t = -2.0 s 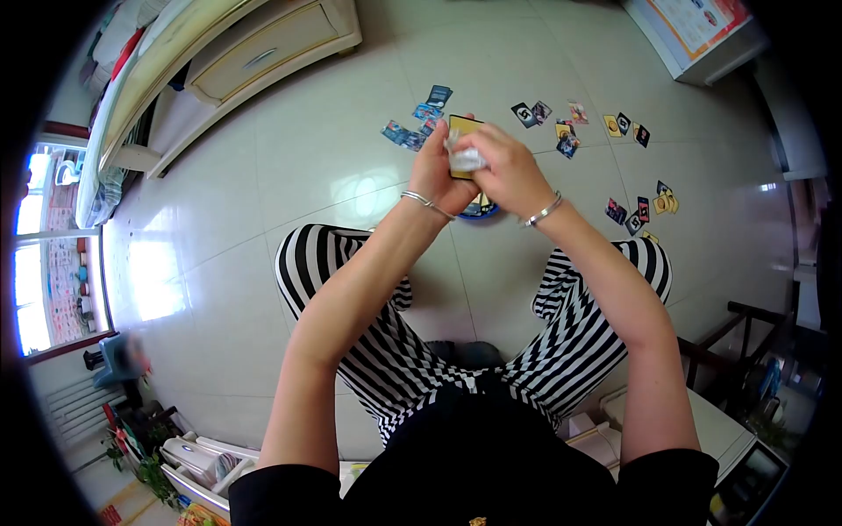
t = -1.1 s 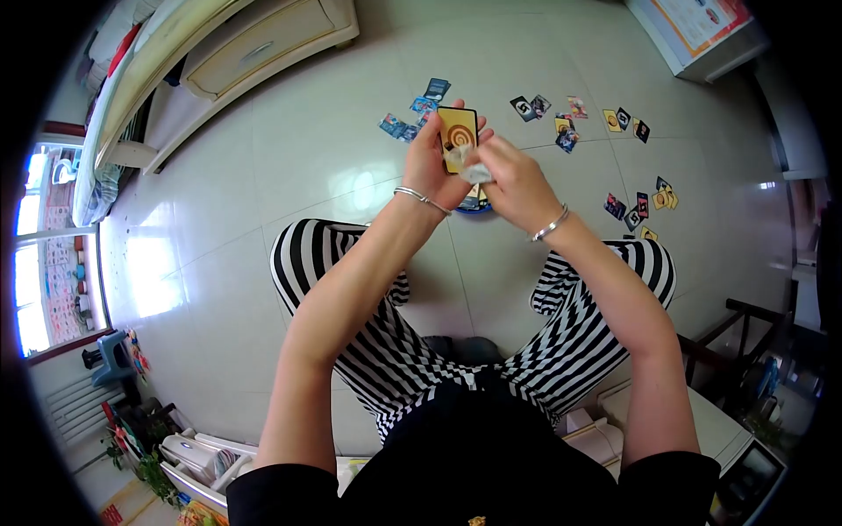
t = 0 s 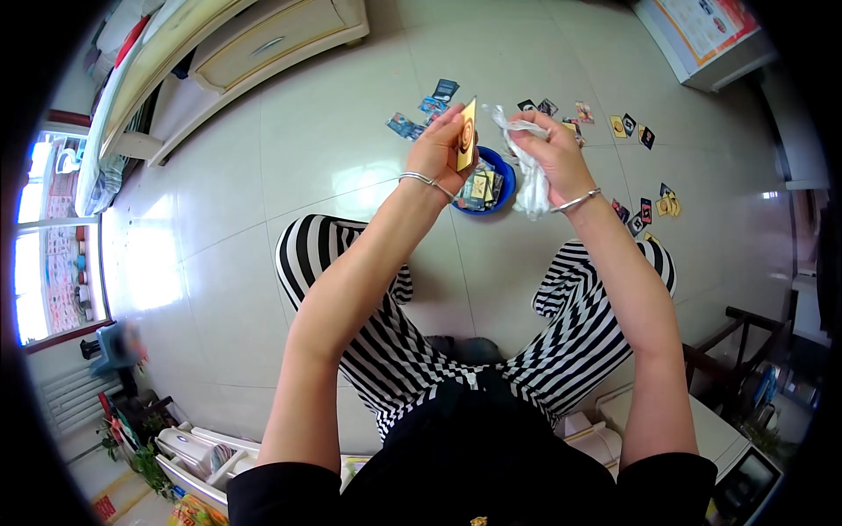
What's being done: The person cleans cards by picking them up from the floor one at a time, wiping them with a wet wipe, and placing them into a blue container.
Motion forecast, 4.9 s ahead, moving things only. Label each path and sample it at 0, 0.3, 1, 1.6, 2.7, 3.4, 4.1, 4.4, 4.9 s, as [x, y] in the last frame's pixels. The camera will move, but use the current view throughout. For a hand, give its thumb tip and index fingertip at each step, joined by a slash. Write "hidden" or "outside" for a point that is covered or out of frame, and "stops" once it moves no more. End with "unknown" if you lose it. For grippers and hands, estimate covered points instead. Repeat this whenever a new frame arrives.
white wet wipe: [529, 171] [487, 135] [518, 199] [508, 211] [461, 144] [458, 137] [505, 182] [526, 164] [485, 149]
yellow-backed trading card: [467, 134] [479, 161] [473, 152] [477, 171] [474, 193] [474, 193] hidden hidden hidden
navy and red trading card: [432, 118] [432, 118] [432, 118] [432, 118] [432, 118] [432, 117] [472, 122] [475, 150] [479, 144]
left hand: [448, 115]/[464, 114] [468, 118]/[497, 121] [470, 127]/[492, 123] [474, 172]/[476, 167] [432, 131]/[428, 131] [437, 120]/[436, 123] [477, 111]/[495, 92] [466, 110]/[495, 117] [459, 111]/[497, 115]
right hand: [512, 136]/[506, 126] [501, 141]/[493, 128] [502, 168]/[496, 171] [489, 173]/[490, 179] [449, 123]/[451, 124] [447, 125]/[455, 128] [489, 149]/[484, 151] [515, 129]/[512, 137] [494, 154]/[482, 143]

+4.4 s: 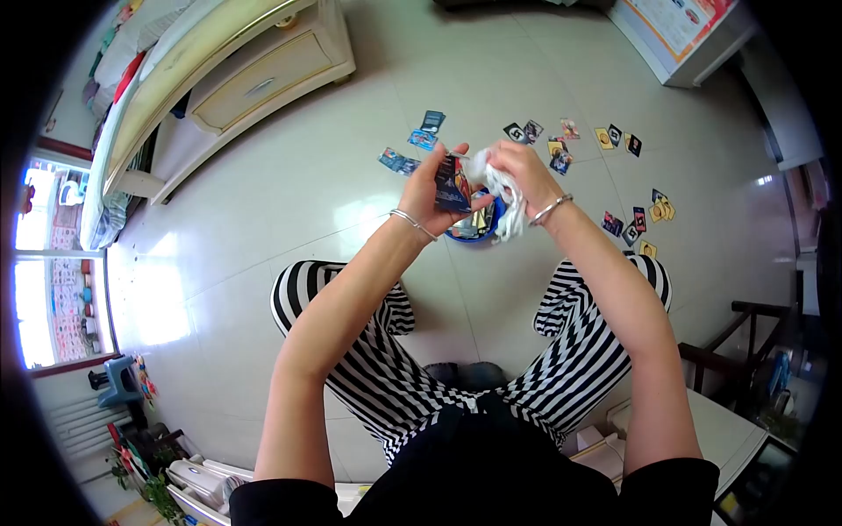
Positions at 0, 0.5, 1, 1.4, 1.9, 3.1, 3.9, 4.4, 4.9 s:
white wet wipe: [504, 192] [463, 182] [470, 156] [477, 156] [463, 182] [473, 155] [473, 153] [468, 166] [475, 184]
navy and red trading card: [454, 184] [459, 177] [472, 190] [471, 187] [459, 178] [467, 177] [471, 182] [467, 184] [461, 173]
left hand: [442, 146]/[471, 149] [437, 147]/[474, 147] [451, 153]/[485, 161] [446, 150]/[477, 155] [439, 144]/[472, 147] [442, 139]/[479, 143] [452, 145]/[489, 142] [447, 145]/[480, 141] [441, 144]/[473, 137]
right hand: [491, 160]/[488, 167] [471, 186]/[459, 177] [487, 160]/[475, 150] [494, 163]/[485, 153] [474, 186]/[462, 176] [478, 158]/[472, 146] [491, 157]/[479, 147] [480, 169]/[470, 159] [491, 185]/[477, 174]

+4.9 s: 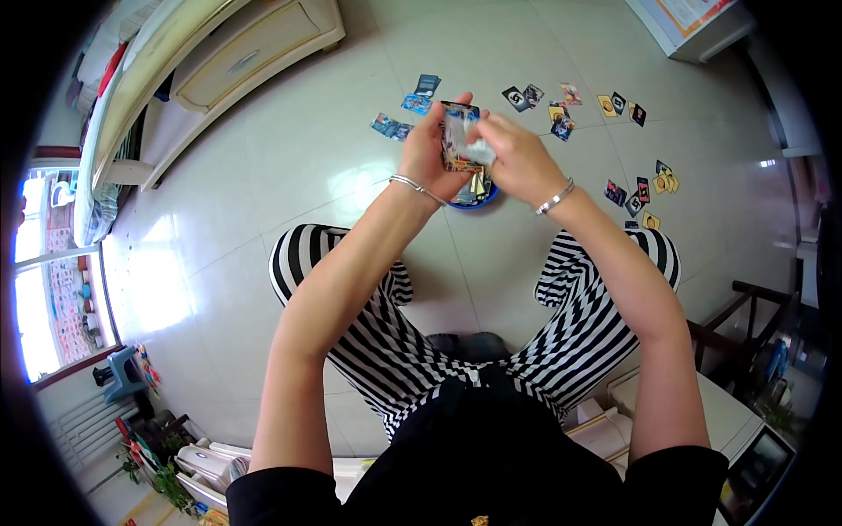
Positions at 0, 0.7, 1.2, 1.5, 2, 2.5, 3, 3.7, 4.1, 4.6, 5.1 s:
white wet wipe: [476, 149] [515, 197] [494, 215] [496, 219] [433, 167] [407, 144] [416, 132] [532, 164] [477, 118] [456, 132] [485, 148]
navy and red trading card: [460, 137] [448, 132] [469, 177] [469, 184] stops
teal and purple trading card: [384, 125] [384, 125] [384, 125] [384, 125] [384, 125] [381, 124] [387, 108] [446, 131] [474, 148] [458, 157] [461, 148]
left hand: [437, 106]/[473, 99] [441, 119]/[454, 119] [461, 180]/[461, 176] [455, 190]/[450, 185] [389, 144]/[385, 142] [373, 129]/[372, 131] [382, 113]/[379, 115] [434, 112]/[451, 92] [452, 114]/[480, 116] [441, 118]/[463, 122] [467, 123]/[472, 125]
right hand: [493, 150]/[478, 138] [486, 143]/[483, 158] [479, 181]/[479, 186] [489, 183]/[491, 185] [414, 135]/[418, 136] [388, 121]/[393, 123] [395, 111]/[397, 112] [521, 117]/[514, 124] [478, 128]/[482, 113] [465, 136]/[450, 116] [459, 121]/[450, 114]

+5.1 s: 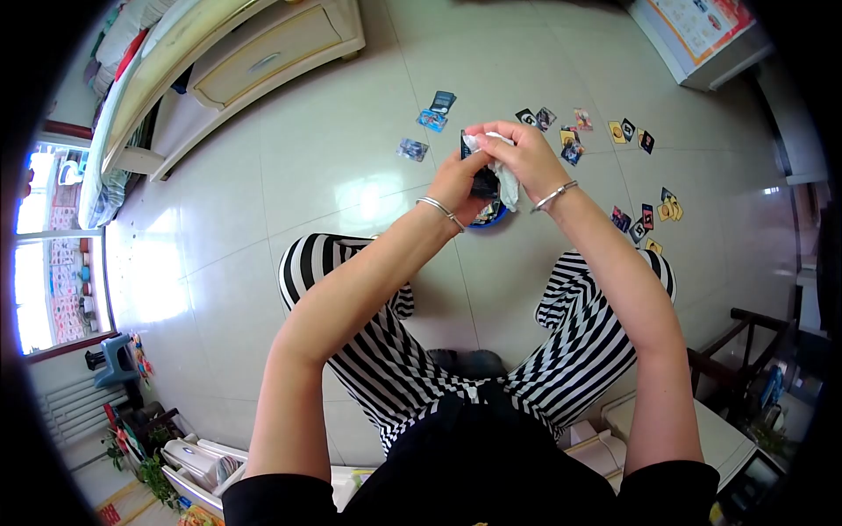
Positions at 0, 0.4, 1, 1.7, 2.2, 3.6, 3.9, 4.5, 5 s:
white wet wipe: [501, 171] [477, 173] [496, 143] [530, 160] [479, 150] [490, 143] [485, 157] [530, 196] [517, 208]
teal and purple trading card: [478, 170] [462, 149] [473, 164] [465, 148] [466, 164] [476, 169] [467, 157] [472, 155] [478, 178]
left hand: [485, 146]/[490, 147] [442, 125]/[474, 122] [453, 135]/[485, 129] [442, 120]/[477, 123] [444, 118]/[487, 125] [464, 128]/[492, 125] [454, 128]/[484, 121] [453, 128]/[479, 127] [475, 171]/[478, 175]
right hand: [479, 143]/[469, 135] [473, 171]/[469, 158] [494, 149]/[493, 137] [511, 143]/[511, 134] [473, 152]/[472, 140] [485, 147]/[484, 139] [485, 164]/[485, 154] [505, 167]/[495, 161] [486, 189]/[488, 191]

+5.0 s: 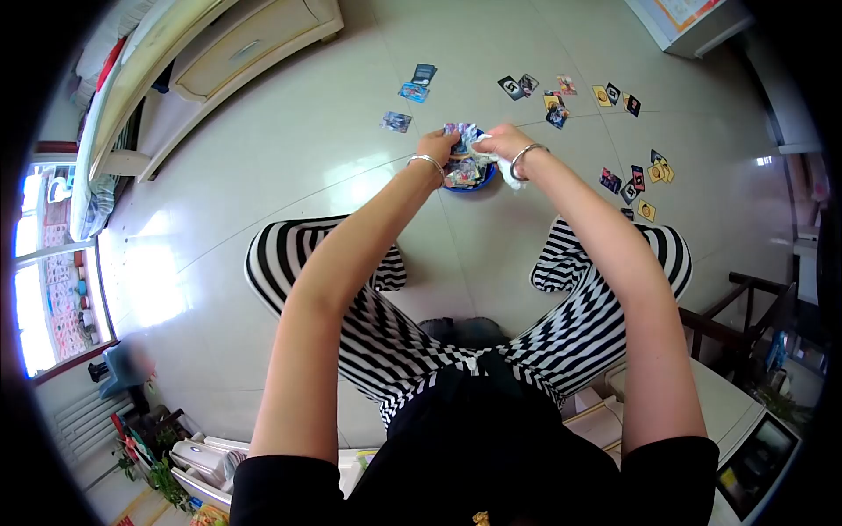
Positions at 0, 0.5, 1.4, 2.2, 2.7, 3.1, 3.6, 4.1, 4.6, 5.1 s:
white wet wipe: [501, 163] [491, 180] [414, 129] [446, 97] [458, 105] [463, 99] [483, 80] [459, 112] [483, 103] [460, 84]
teal and purple trading card: [462, 141] [467, 168] stops
gray black-backed trading card: [396, 121] [396, 121] [391, 118] [412, 84] [446, 113] [460, 117] [457, 105] [445, 104] [459, 105] [461, 115]
left hand: [457, 130]/[460, 134] [443, 158]/[437, 158] [385, 131]/[382, 133] [399, 67]/[417, 72] [421, 78]/[468, 87] [440, 83]/[479, 83] [429, 75]/[471, 78] [419, 80]/[458, 84] [449, 78]/[469, 89] [436, 77]/[474, 70]
right hand: [468, 145]/[471, 148] [473, 162]/[475, 164] [398, 120]/[400, 117] [417, 85]/[418, 87] [449, 111]/[453, 98] [457, 106]/[459, 96] [478, 84]/[482, 76] [460, 109]/[462, 101] [460, 84]/[459, 81] [463, 88]/[461, 81]

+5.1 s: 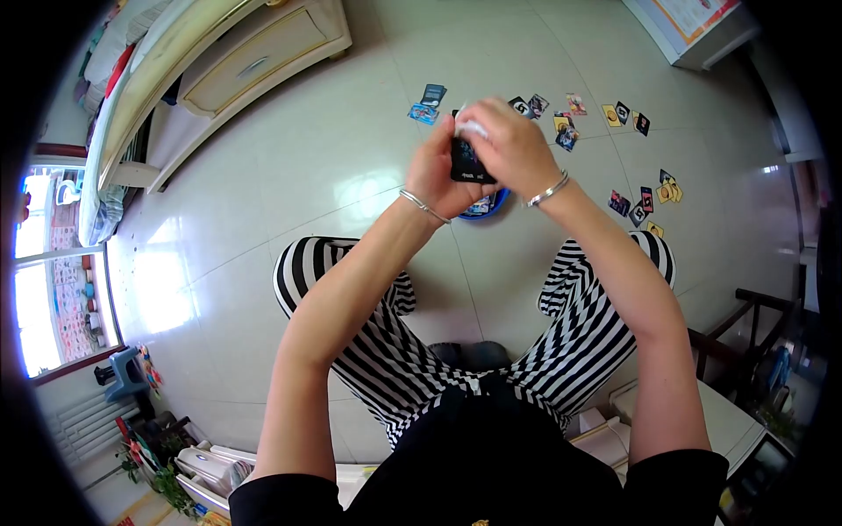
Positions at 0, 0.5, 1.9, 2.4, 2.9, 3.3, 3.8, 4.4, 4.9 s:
white wet wipe: [470, 128] [482, 122] [505, 191] [497, 211] [457, 155] [438, 128] [439, 141] [513, 153] [505, 156]
gray black-backed trading card: [471, 154] [466, 143] [474, 167] [468, 195] stops
bright blue trading card: [422, 113] [422, 113] [422, 113] [422, 113] [422, 113] [421, 112] [421, 120] [473, 115] [452, 154]
left hand: [445, 118]/[484, 109] [441, 112]/[475, 106] [465, 164]/[468, 160] [450, 188]/[443, 183] [420, 138]/[420, 142] [412, 123]/[412, 124] [423, 120]/[423, 124] [461, 111]/[468, 118] [427, 116]/[467, 110]
right hand: [473, 131]/[470, 124] [484, 124]/[483, 115] [487, 168]/[490, 173] [485, 189]/[490, 193] [444, 137]/[449, 138] [425, 115]/[430, 116] [426, 129]/[436, 132] [491, 117]/[491, 128] [484, 122]/[489, 136]

